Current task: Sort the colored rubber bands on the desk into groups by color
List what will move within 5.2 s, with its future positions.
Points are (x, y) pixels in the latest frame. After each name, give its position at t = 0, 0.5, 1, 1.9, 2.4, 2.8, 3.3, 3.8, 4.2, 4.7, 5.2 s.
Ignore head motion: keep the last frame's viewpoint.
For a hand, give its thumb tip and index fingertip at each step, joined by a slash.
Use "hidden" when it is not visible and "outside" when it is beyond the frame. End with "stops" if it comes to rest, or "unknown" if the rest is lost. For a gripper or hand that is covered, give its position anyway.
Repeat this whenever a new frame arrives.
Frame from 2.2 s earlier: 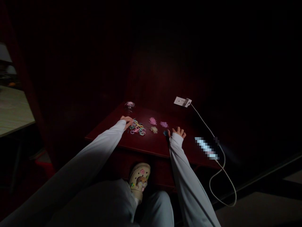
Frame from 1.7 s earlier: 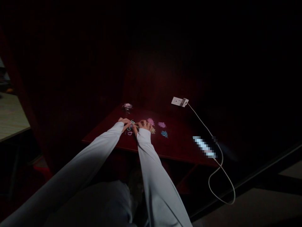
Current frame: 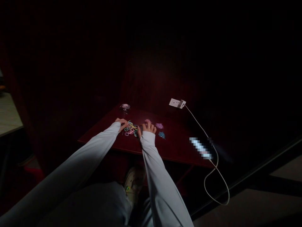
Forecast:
blue rubber band: hidden (136, 125) (163, 133) hidden hidden hidden hidden hidden hidden hidden hidden
blue rubber band: hidden hidden hidden (124, 126) (150, 128) (162, 132) hidden hidden hidden hidden hidden
left hand: (129, 123)/(127, 127) (129, 121)/(128, 127) (128, 121)/(128, 127) (124, 116)/(126, 124) (124, 116)/(126, 125) unknown
right hand: (140, 127)/(141, 125) (137, 125)/(138, 125) (165, 131)/(166, 132) (122, 131)/(125, 130) (152, 125)/(151, 129) (165, 130)/(163, 132) (122, 129)/(124, 126) (124, 126)/(125, 126) (124, 127)/(125, 127) (137, 125)/(136, 127) (134, 127)/(133, 128)

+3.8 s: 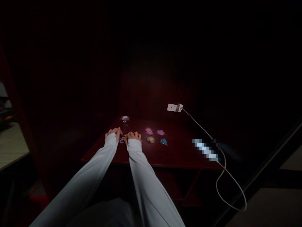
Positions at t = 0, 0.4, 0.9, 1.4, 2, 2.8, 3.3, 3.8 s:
left hand: (120, 128)/(123, 135) (117, 133)/(119, 136) (120, 135)/(121, 137) (124, 135)/(125, 140) (122, 138)/(125, 134) (120, 138)/(122, 141) (123, 141)/(122, 141) (124, 139)/(122, 142)
right hand: (124, 138)/(125, 138) (124, 140)/(126, 139) (137, 135)/(136, 137) (135, 138)/(133, 138) (131, 139)/(131, 141) (130, 139)/(128, 141) (130, 138)/(128, 140) (132, 138)/(129, 141)

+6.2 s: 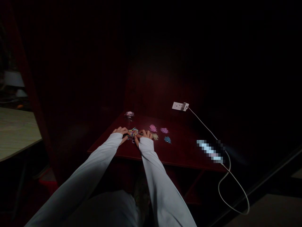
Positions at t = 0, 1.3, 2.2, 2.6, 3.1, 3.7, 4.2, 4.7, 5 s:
blue rubber band: hidden (133, 133) (151, 134) (158, 135) (156, 134) hidden hidden hidden hidden
right hand: (135, 137)/(135, 137) (135, 134)/(135, 136) (152, 133)/(151, 135) (159, 133)/(158, 136) (157, 133)/(158, 134) (130, 138)/(131, 136) (132, 137)/(133, 138) (133, 135)/(134, 137) (132, 136)/(132, 135)

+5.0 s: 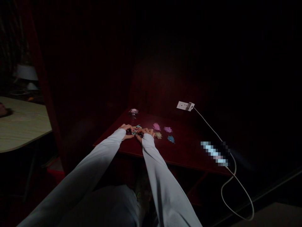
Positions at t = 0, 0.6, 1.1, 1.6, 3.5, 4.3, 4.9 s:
left hand: (133, 135)/(132, 133) (131, 132)/(133, 132) (129, 131)/(131, 131) (131, 132)/(133, 132) (129, 129)/(127, 137) (131, 129)/(132, 133) (135, 130)/(135, 134)
right hand: (136, 134)/(136, 133) (136, 135)/(137, 135) (137, 134)/(138, 134) (144, 130)/(144, 132) (136, 137)/(135, 134) (135, 134)/(134, 135) (138, 131)/(138, 131)

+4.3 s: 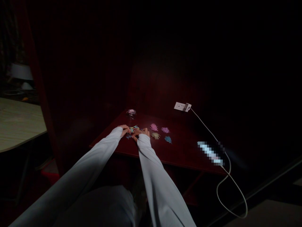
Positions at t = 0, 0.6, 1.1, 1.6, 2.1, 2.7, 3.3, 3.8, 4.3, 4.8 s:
blue rubber band: hidden (134, 131) (135, 131) (163, 134) hidden hidden hidden hidden hidden hidden
blue rubber band: hidden (129, 138) (129, 138) (129, 138) (129, 138) (129, 136) (129, 134) (133, 130) (132, 131) (147, 131)
right hand: (132, 135)/(131, 136) (136, 131)/(135, 132) (136, 132)/(136, 132) (164, 132)/(163, 135) (163, 135)/(164, 135) (125, 135)/(134, 130) (129, 134)/(129, 134) (133, 131)/(132, 132) (130, 132)/(131, 134) (149, 128)/(146, 132)

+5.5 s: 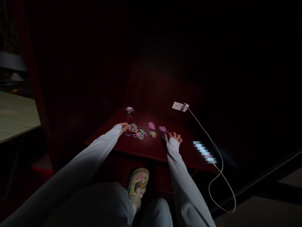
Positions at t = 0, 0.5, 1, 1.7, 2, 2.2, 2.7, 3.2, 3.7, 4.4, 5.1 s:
blue rubber band: hidden hidden (131, 129) (164, 135) (165, 135) (166, 136) hidden hidden hidden hidden hidden
left hand: (132, 126)/(127, 130) (131, 126)/(128, 131) (130, 127)/(128, 131) (131, 127)/(128, 132) (131, 127)/(128, 132) (131, 127)/(128, 132) (132, 127)/(128, 132) (131, 127)/(128, 132) (132, 126)/(129, 131) (131, 125)/(129, 131) (127, 132)/(122, 135)
right hand: (166, 133)/(165, 133) (127, 134)/(129, 132) (131, 129)/(132, 131) (166, 131)/(166, 136) (167, 131)/(167, 135) (170, 131)/(167, 134) (161, 133)/(161, 134) (160, 133)/(160, 132) (147, 132)/(148, 129) (138, 128)/(136, 128) (171, 135)/(169, 137)

